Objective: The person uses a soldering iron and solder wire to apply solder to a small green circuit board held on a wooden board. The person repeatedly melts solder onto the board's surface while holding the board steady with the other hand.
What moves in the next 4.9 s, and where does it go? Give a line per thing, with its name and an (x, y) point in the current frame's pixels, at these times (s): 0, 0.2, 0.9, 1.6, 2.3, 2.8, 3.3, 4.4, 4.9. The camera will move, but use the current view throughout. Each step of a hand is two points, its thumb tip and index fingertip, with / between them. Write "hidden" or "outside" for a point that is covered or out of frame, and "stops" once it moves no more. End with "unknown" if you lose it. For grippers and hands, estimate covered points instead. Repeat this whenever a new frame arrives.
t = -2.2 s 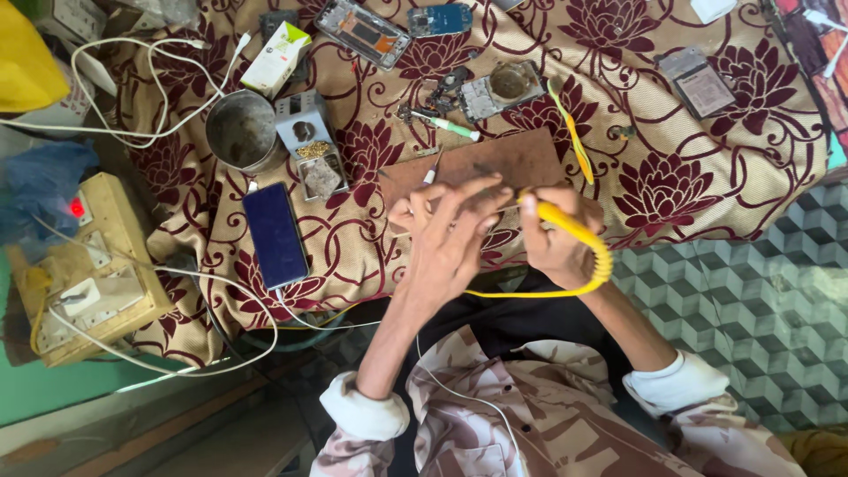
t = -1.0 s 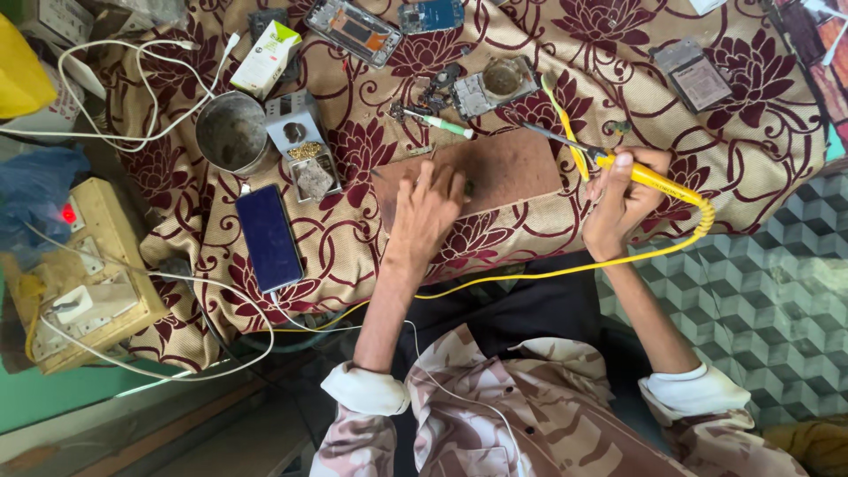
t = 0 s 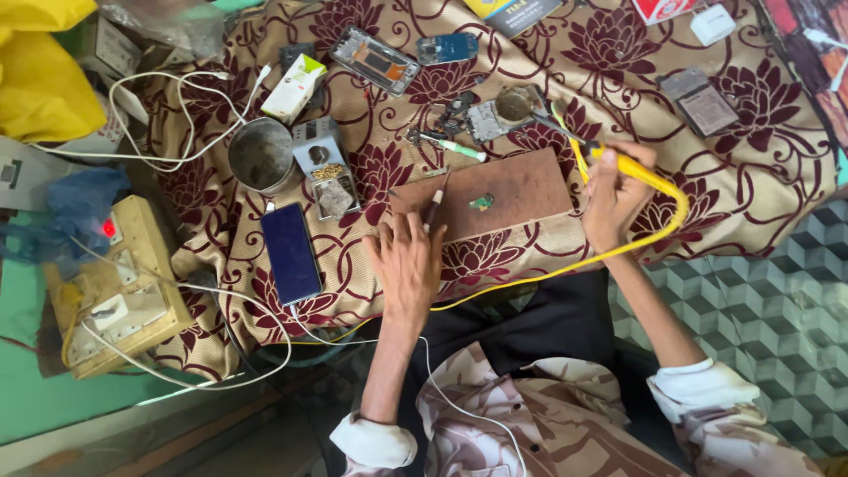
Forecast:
yellow soldering iron: (599, 151) (576, 130) (566, 121) (603, 190) (597, 198) (594, 199) (598, 198) stops
small purple and white screwdriver: (436, 200) (436, 201) (451, 196) (447, 202) (441, 207) (451, 213) (449, 194) (446, 213) (431, 212)
left hand: (441, 227)/(414, 218) (436, 230)/(418, 225) (428, 212)/(422, 207) (422, 200)/(430, 198) (411, 205)/(422, 204) (423, 207)/(429, 202) (419, 194)/(427, 188) (417, 204)/(417, 187) (419, 211)/(430, 184)
right hand: (609, 149)/(611, 148) (582, 126)/(585, 127) (566, 110)/(569, 121) (632, 192)/(610, 184) (626, 193)/(603, 192) (619, 191)/(596, 195) (628, 192)/(604, 189) (632, 190)/(605, 186) (635, 190)/(610, 185)

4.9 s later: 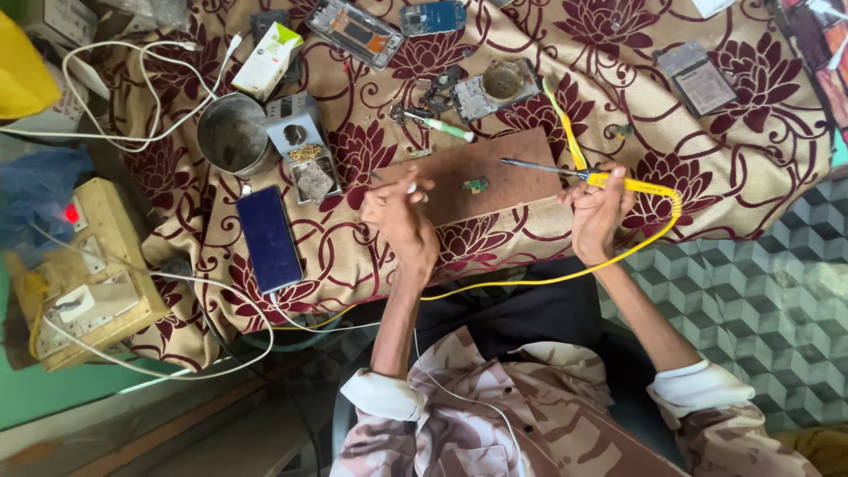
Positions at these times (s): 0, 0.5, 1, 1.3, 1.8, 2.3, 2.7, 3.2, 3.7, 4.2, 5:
small purple and white screwdriver: (417, 195) (425, 186) (436, 176) (434, 175) (438, 174) (442, 177) (437, 178) (436, 178) (438, 181) stops
left hand: (405, 193)/(415, 165) (409, 183)/(397, 159) (422, 175)/(412, 147) (422, 170)/(408, 143) (419, 166)/(411, 141) (426, 174)/(418, 142) (422, 174)/(413, 143) (420, 179)/(411, 151) (421, 184)/(409, 149) (426, 184)/(414, 151) (420, 189)/(408, 154)
right hand: (627, 171)/(602, 166) (628, 177)/(603, 174) (627, 182)/(602, 175) (628, 181)/(605, 176) (627, 181)/(602, 175) (627, 179)/(602, 178) stops

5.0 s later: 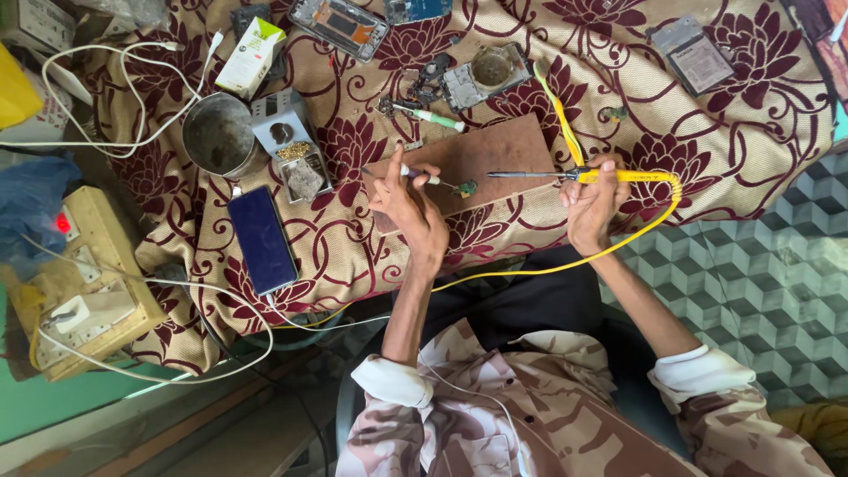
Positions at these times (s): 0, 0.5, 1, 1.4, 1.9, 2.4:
yellow soldering iron: (584, 176) (568, 183) (574, 185) (574, 186) (562, 197) (526, 179)
left hand: (414, 182)/(400, 147) (419, 180)/(399, 151) (425, 184)/(399, 153) (425, 186)/(403, 155) (422, 184)/(403, 154) (423, 205)/(439, 187)
right hand: (616, 163)/(596, 166) (590, 171)/(577, 174) (595, 174)/(581, 177) (592, 175)/(581, 178) (571, 187)/(570, 186) (525, 171)/(533, 172)

